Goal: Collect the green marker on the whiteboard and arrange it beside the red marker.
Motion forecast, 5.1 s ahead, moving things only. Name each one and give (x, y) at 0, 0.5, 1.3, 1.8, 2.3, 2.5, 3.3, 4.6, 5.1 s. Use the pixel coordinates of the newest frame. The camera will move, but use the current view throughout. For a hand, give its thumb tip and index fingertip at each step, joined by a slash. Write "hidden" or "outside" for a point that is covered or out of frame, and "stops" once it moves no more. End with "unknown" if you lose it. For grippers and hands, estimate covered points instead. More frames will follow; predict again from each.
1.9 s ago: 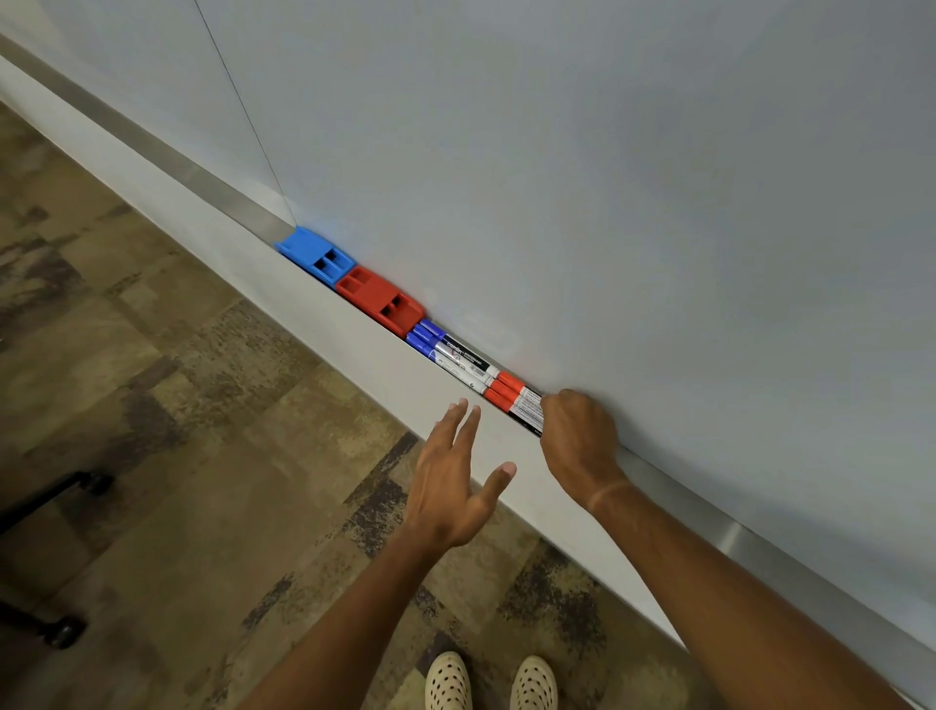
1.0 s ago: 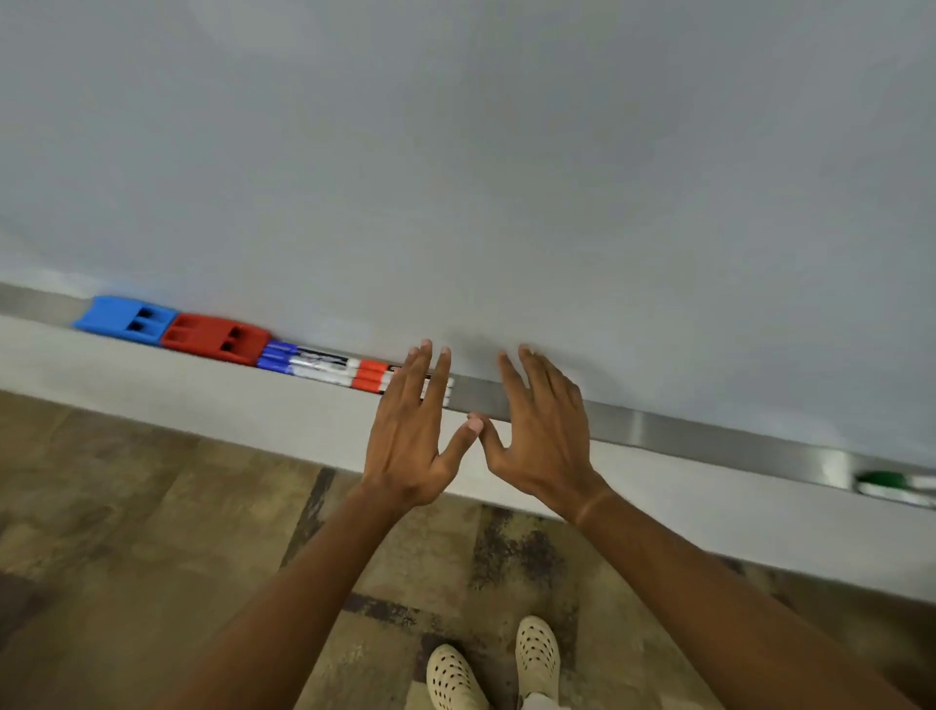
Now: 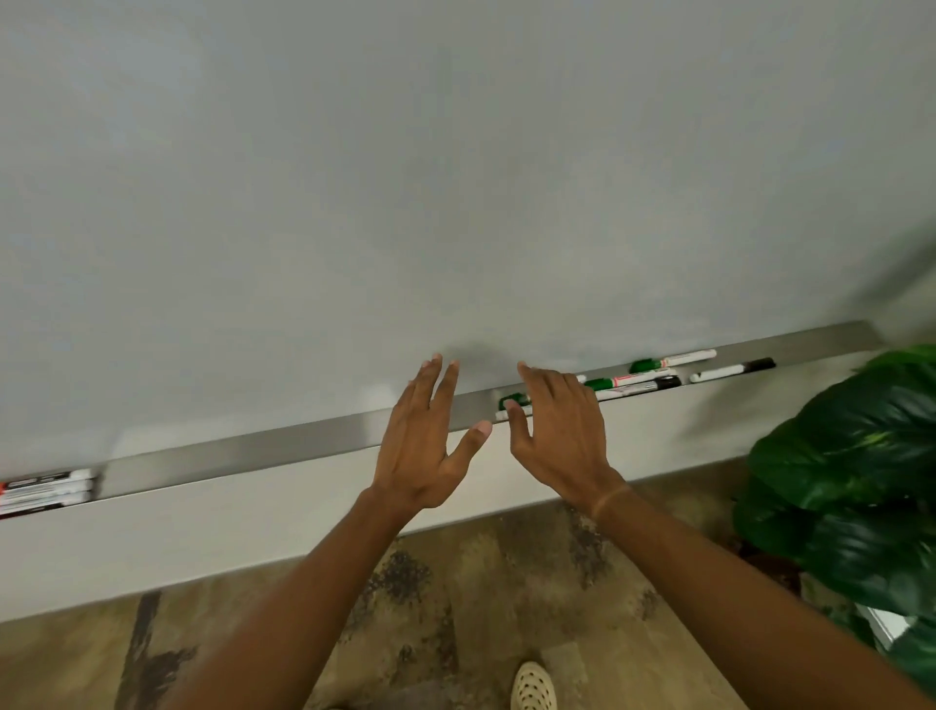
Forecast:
green-capped white marker: (524, 397) (541, 394) (531, 385) (532, 422) (533, 427) (534, 426) (536, 428) (562, 429) (560, 427)
green-capped white marker: (626, 379) (626, 379) (626, 379) (626, 379) (612, 386) (610, 385) (605, 373) (570, 426) (569, 423)
left hand: (486, 421)/(455, 357) (552, 414)/(507, 360) (512, 389)/(510, 380) (529, 378)/(536, 377) (531, 381)/(539, 379) (531, 380)/(541, 378) (532, 381)/(544, 379) (567, 387)/(573, 386) (567, 385)/(572, 382)
right hand: (510, 408)/(524, 371) (570, 394)/(563, 377) (552, 398)/(545, 384) (559, 413)/(551, 402) (625, 389)/(609, 374) (625, 385)/(607, 375) (622, 374)/(599, 357) (701, 371)/(689, 362) (695, 367)/(679, 365)

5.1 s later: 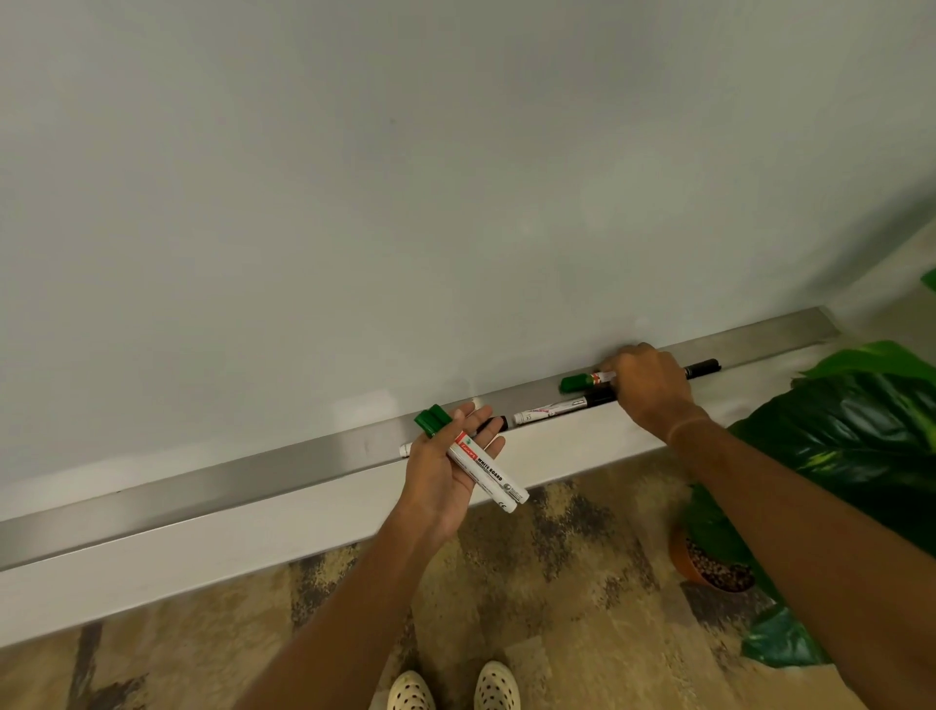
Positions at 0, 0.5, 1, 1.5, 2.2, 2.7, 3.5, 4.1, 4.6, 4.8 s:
green-capped white marker: (467, 463) (472, 452) (462, 456) (378, 506) (60, 643) outside outside outside stops
green-capped white marker: (480, 455) (484, 445) (476, 448) (388, 498) (55, 632) outside outside outside outside outside
green-capped white marker: (604, 376) (591, 372) (496, 410) (393, 480) (54, 610) outside outside stops
left hand: (465, 420)/(477, 411) (471, 409)/(481, 400) (461, 411)/(473, 404) (369, 461)/(379, 441) (3, 615)/(13, 580) outside outside outside outside outside
right hand: (624, 379)/(608, 376) (611, 382)/(594, 370) (501, 431)/(497, 407) (385, 506)/(380, 478) (12, 639)/(9, 621) outside outside outside outside outside

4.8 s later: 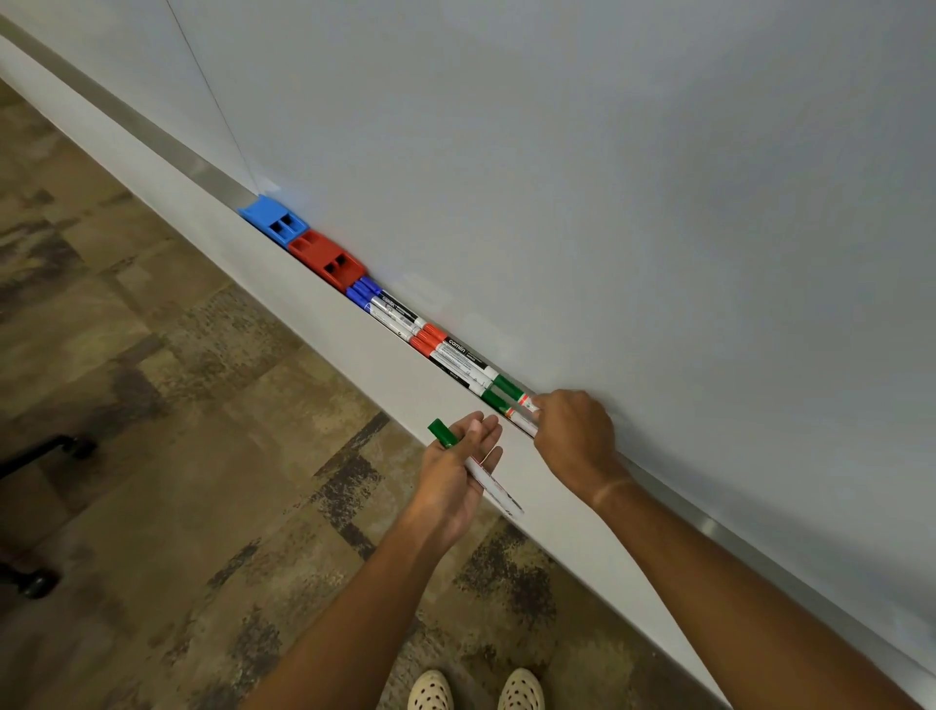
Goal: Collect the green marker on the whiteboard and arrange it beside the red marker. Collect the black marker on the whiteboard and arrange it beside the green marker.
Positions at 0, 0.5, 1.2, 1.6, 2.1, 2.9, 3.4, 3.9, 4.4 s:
green-capped white marker: (475, 467) (472, 467) (487, 428) (528, 394) (521, 392) (533, 404) stops
black-capped white marker: outside outside outside outside outside outside outside outside (900, 703)
left hand: (478, 429)/(489, 420) (473, 431)/(485, 421) (489, 409)/(494, 404) (498, 454)/(465, 392) (486, 459)/(457, 399) (511, 456)/(496, 390) (692, 592)/(681, 499) outside/(917, 659) outside
right hand: (541, 414)/(539, 406) (522, 426)/(534, 407) (494, 441)/(492, 425) (530, 430)/(540, 406) (519, 429)/(534, 403) (541, 446)/(574, 415) (706, 586)/(758, 554) outside outside

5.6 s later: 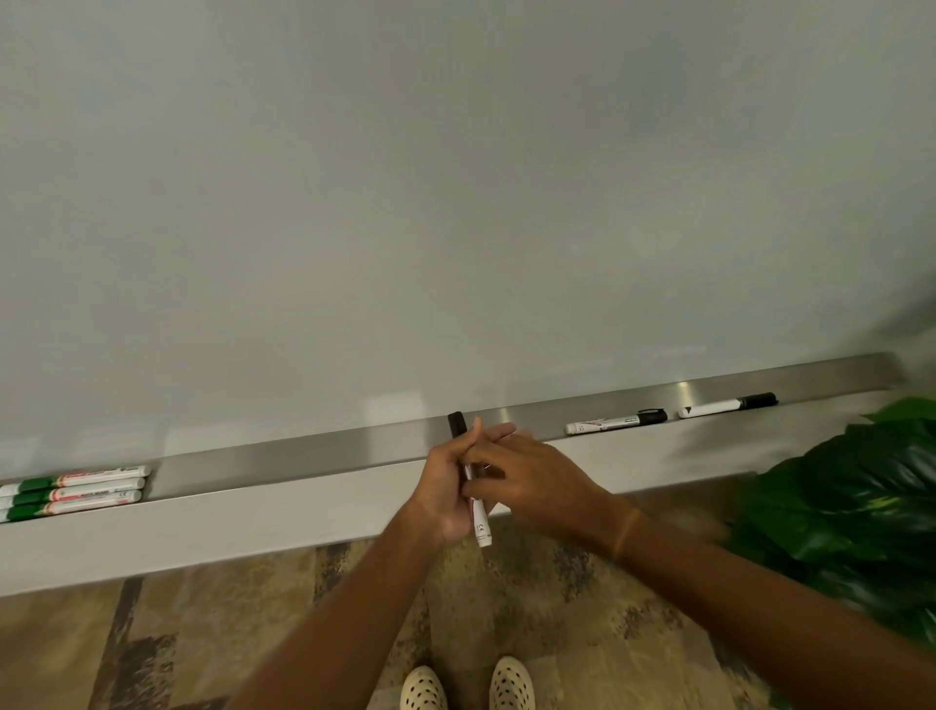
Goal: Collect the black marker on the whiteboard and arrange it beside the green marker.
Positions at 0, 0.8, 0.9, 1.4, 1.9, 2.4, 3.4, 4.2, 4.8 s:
black-capped white marker: (471, 479) (477, 475) (477, 475) (482, 472) (481, 473) (531, 447) (585, 443) (559, 449) (461, 484)
black-capped white marker: (616, 422) (602, 426) (602, 426) (506, 453) (494, 466) (547, 441) (604, 437) (576, 442) (474, 472)
black-capped white marker: (727, 405) (727, 405) (727, 405) (727, 405) (727, 405) (727, 405) (692, 413) (599, 415) (485, 463)
left hand: (482, 422)/(516, 434) (494, 428)/(520, 434) (495, 429)/(521, 434) (499, 422)/(531, 434) (502, 421)/(534, 433) (556, 400)/(576, 412) (618, 400)/(639, 412) (588, 401)/(611, 408) (483, 434)/(500, 421)
right hand: (471, 490)/(463, 484) (611, 430)/(590, 413) (608, 430)/(588, 417) (519, 491)/(502, 468) (519, 493)/(495, 480) (576, 434)/(557, 411) (713, 419)/(687, 401) (625, 430)/(640, 439) (485, 464)/(479, 452)

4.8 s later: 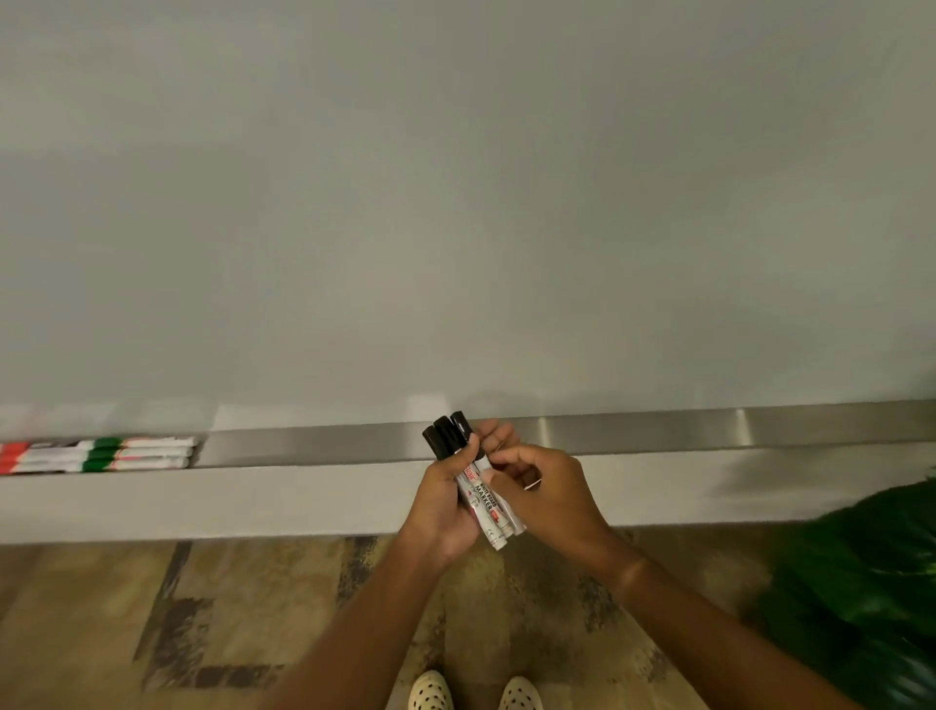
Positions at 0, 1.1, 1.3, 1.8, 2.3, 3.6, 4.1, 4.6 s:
black-capped white marker: (465, 489) (145, 553) (134, 562) (127, 565) (143, 546) (146, 543) (138, 545) (142, 538)
black-capped white marker: (477, 479) (158, 535) (149, 545) (141, 547) (149, 530) (204, 450) (215, 455) (211, 454)
black-capped white marker: (488, 470) (155, 488) (188, 464) (214, 466) stops
left hand: (486, 441)/(506, 430) (145, 509)/(162, 489) (133, 520)/(155, 496) (124, 522)/(148, 498) (137, 502)/(167, 479) stops
right hand: (485, 471)/(481, 458) (170, 496)/(173, 483) (202, 464)/(209, 470) (238, 463)/(234, 470) (123, 535)/(119, 527) (215, 447)/(218, 455) (235, 450)/(231, 454) (230, 449)/(225, 454)

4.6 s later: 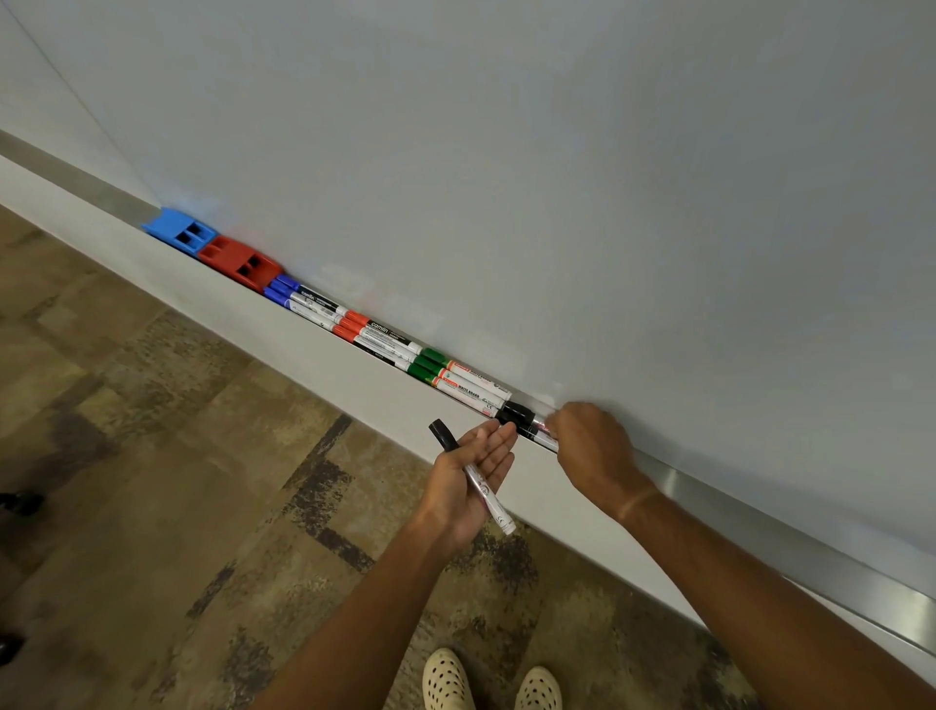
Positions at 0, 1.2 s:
black-capped white marker: (474, 476) (550, 411)
left hand: (483, 441)/(503, 426) (510, 472)/(490, 416)
right hand: (569, 433)/(556, 432) (589, 434)/(574, 431)

